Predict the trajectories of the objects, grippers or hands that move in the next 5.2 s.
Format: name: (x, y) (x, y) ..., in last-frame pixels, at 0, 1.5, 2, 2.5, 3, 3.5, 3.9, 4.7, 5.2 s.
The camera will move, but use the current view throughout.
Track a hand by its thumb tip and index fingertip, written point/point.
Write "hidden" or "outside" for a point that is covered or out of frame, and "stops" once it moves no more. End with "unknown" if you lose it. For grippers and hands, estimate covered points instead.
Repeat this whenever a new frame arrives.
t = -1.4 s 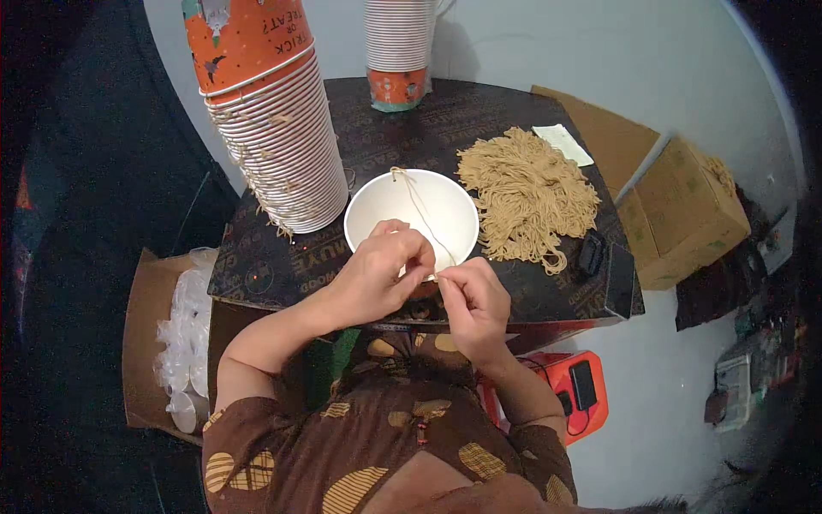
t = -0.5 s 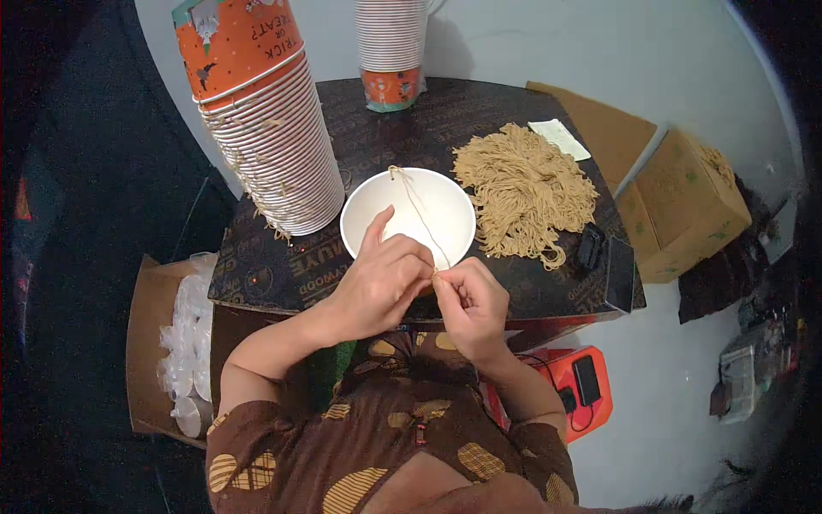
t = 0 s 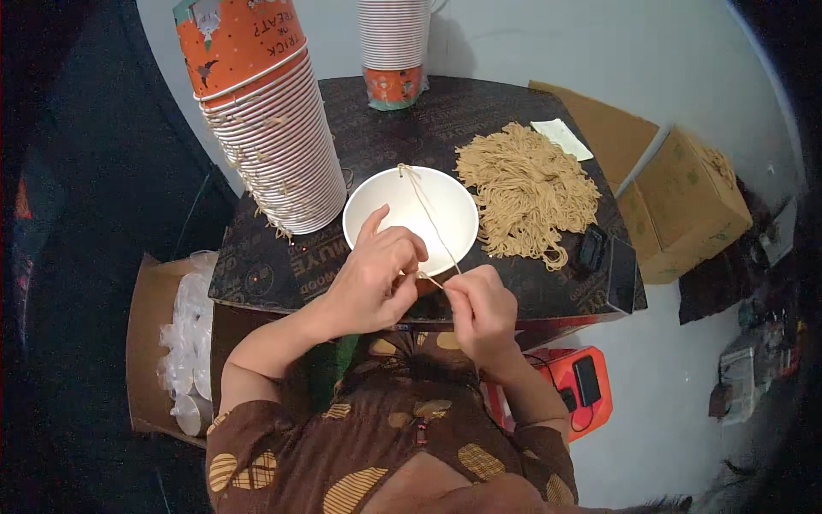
orange Halloween paper bucket: (411, 222) (105, 155) outside (235, 15) (236, 36) stops
stack of paper buckets without handles: (393, 48) (393, 48) (393, 48) (393, 48) (393, 48) (400, 24) (400, 28) (439, 54) (428, 145)
clear plastic sleeve bag: (393, 50) (393, 50) (393, 50) (393, 50) (393, 50) (404, 23) (403, 28) (453, 64) (430, 162)
left hand: (409, 276)/(404, 273) (124, 112)/(125, 102) outside outside (306, 7)/outside (414, 17)/outside outside (441, 110)/(437, 99) (403, 236)/(399, 228)
right hand: (449, 288)/(451, 283) (539, 279)/(536, 274) (534, 281)/(532, 279) (530, 283)/(530, 279) (533, 285)/(530, 282) (535, 287)/(533, 284) (533, 293)/(531, 290) (527, 290)/(525, 286) (529, 285)/(526, 282)

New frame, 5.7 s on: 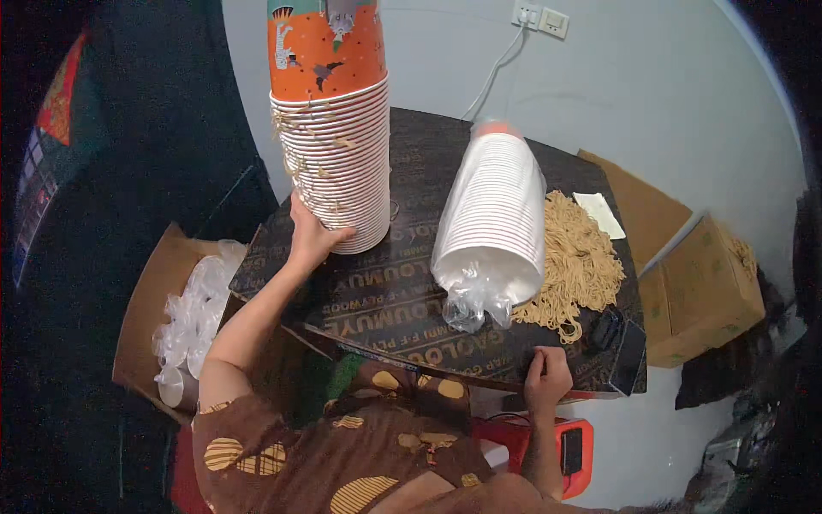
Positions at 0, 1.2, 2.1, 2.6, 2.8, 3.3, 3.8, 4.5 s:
orange Halloween paper bucket: (327, 49) (391, 26) hidden hidden hidden hidden (384, 41) (384, 41)
stack of paper buckets with twine handles: (335, 157) (391, 85) (391, 96) stops
stack of paper buckets without handles: (492, 212) (492, 212) (495, 213) (482, 220) (476, 218) (479, 221) (478, 220) (462, 223)
clear plastic sleeve bag: (489, 225) (489, 225) (486, 251) (472, 260) (468, 260) (471, 264) (465, 270) (433, 286)
left hand: (353, 228)/(308, 176) (392, 139)/(387, 137) (434, 302)/(434, 308) (419, 363)/(420, 357) (439, 389)/(440, 385) (457, 347)/(460, 341) (429, 336)/(421, 327) (385, 365)/(396, 374)
right hand: (540, 352)/(539, 348) (540, 358)/(539, 352) (475, 361)/(473, 357) (473, 379)/(470, 375) (470, 362)/(466, 366) (447, 373)/(444, 373) (500, 365)/(486, 365) (445, 371)/(429, 370)

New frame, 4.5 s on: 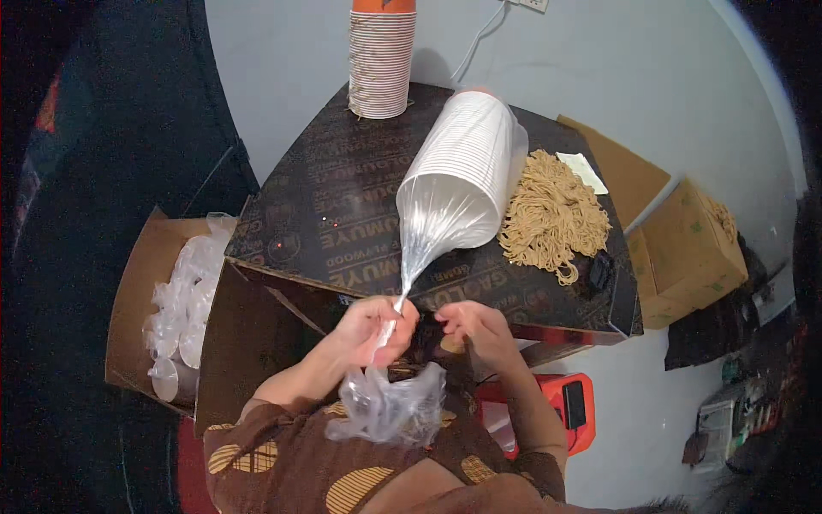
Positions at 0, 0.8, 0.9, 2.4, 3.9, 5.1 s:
stack of paper buckets without handles: (462, 164) (467, 178) (470, 178) (409, 169) (398, 189) (413, 192)
clear plastic sleeve bag: (439, 225) (442, 232) (442, 232) (378, 185) (412, 201) (435, 221)
left hand: (393, 315)/(405, 323) (344, 231)/(359, 234) (342, 230)/(357, 233) (260, 226)/(256, 229) (284, 124)/(263, 115) (495, 318)/(517, 238)
right hand: (454, 316)/(436, 319) (477, 271)/(469, 258) (479, 271)/(471, 257) (520, 220)/(516, 206) (589, 249)/(574, 257) (543, 360)/(559, 318)

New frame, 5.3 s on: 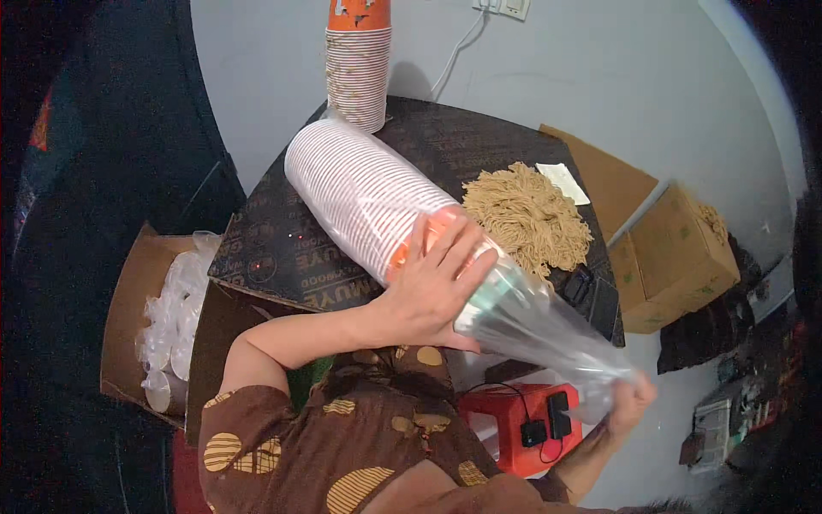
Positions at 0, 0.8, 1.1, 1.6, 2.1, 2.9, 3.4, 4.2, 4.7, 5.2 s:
stack of paper buckets without handles: (388, 216) (433, 243) (415, 222) (393, 215) (395, 210) (416, 204) (423, 207) (422, 201) stops
clear plastic sleeve bag: (469, 283) (472, 285) (450, 256) (477, 310) (450, 296) (488, 335) (498, 332) (539, 381) (482, 109) (432, 77)
left hand: (476, 346)/(492, 253) (482, 321)/(496, 231) (452, 304)/(462, 211) (447, 327)/(462, 221) (449, 314)/(480, 255) (453, 332)/(486, 240) (456, 320)/(476, 259) (511, 363)/(532, 312) (457, 32)/(463, 40) (399, 97)/(379, 106)
right hand: (606, 379)/(607, 363) (563, 347)/(580, 320) (504, 320)/(536, 290) (638, 370)/(638, 356) (458, 393)/(481, 348) (550, 388)/(539, 372) (514, 362)/(552, 316) (605, 299)/(601, 286) (558, 285)/(561, 264) (447, 333)/(494, 283)

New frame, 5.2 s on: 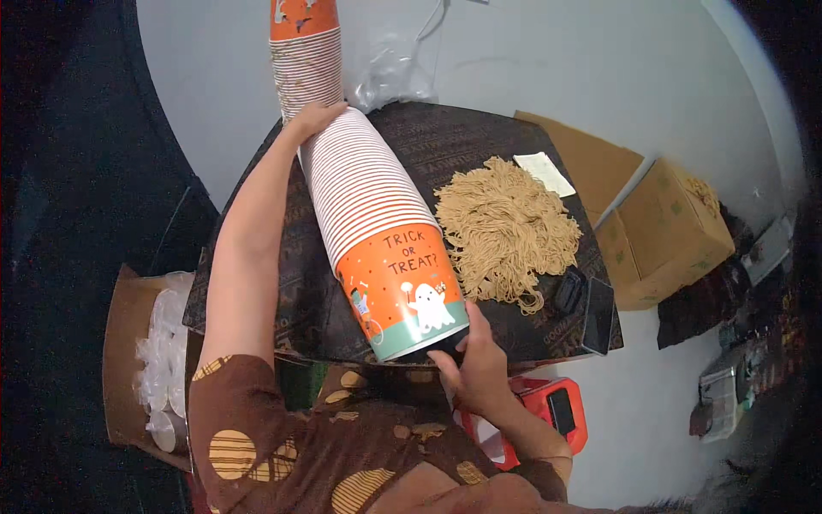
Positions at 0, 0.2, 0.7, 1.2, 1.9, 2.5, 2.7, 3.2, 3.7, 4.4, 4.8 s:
stack of paper buckets without handles: (379, 225) (357, 241) (291, 241) (359, 187) (407, 176) (397, 143) (388, 134) (414, 140) stops
orange Halloween paper bucket: hidden hidden hidden hidden (393, 221) (405, 180) (391, 183) (370, 240) (380, 250) stops
left hand: (347, 104)/(329, 116) (294, 124)/(287, 135) (182, 255)/(193, 236) (363, 215)/(368, 214) (351, 205)/(339, 200) (362, 177)/(355, 177) (352, 180)/(345, 176) (315, 211)/(318, 201) (299, 221)/(300, 215) (335, 294)/(340, 283) (437, 326)/(439, 319)
right hand: (427, 362)/(469, 305) (416, 368)/(466, 307) (447, 253)/(474, 213) (455, 297)/(462, 266) (437, 229)/(449, 230) (449, 188)/(452, 180) (437, 197)/(437, 192) (502, 265)/(503, 261) (492, 271)/(492, 265) (471, 285)/(471, 280) (480, 297)/(484, 266)

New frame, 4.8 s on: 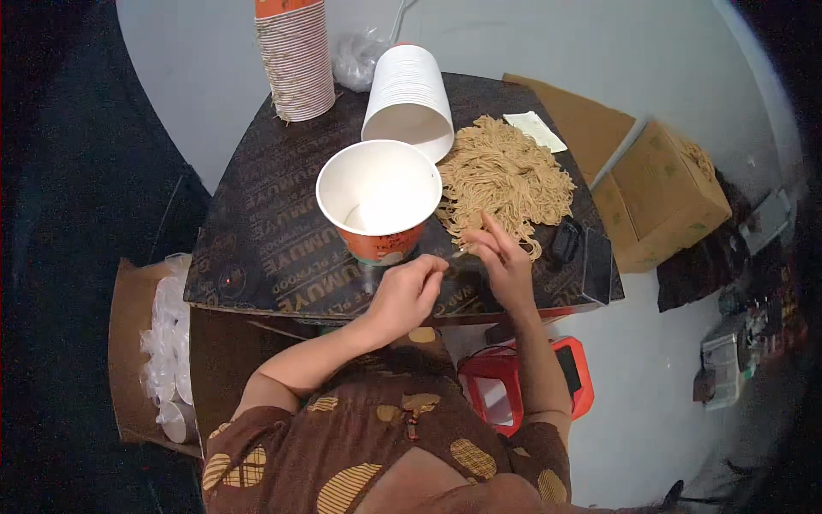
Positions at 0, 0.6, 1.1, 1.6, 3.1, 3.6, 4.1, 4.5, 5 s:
orange Halloween paper bucket: (379, 199) (379, 199) (379, 199) (379, 199) (363, 207) (356, 218) stops
piece of tan twine: (462, 253) (456, 256) (460, 256) (467, 258) (422, 297) (418, 294) (418, 293) (415, 289) (411, 277)
left hand: (438, 275)/(440, 268) (419, 298)/(420, 293) (431, 284)/(431, 273) (453, 257)/(450, 258) (354, 247)/(353, 237) (343, 220)/(347, 215) (367, 229)/(374, 221) (380, 246)/(390, 238) (376, 232)/(365, 243)
right hand: (479, 247)/(482, 217) (473, 264)/(473, 259) (466, 258)/(468, 256) (477, 262)/(478, 256) (423, 277)/(432, 247) (415, 261)/(431, 237) (409, 258)/(425, 235) (401, 251)/(413, 231) (415, 289)/(417, 280)

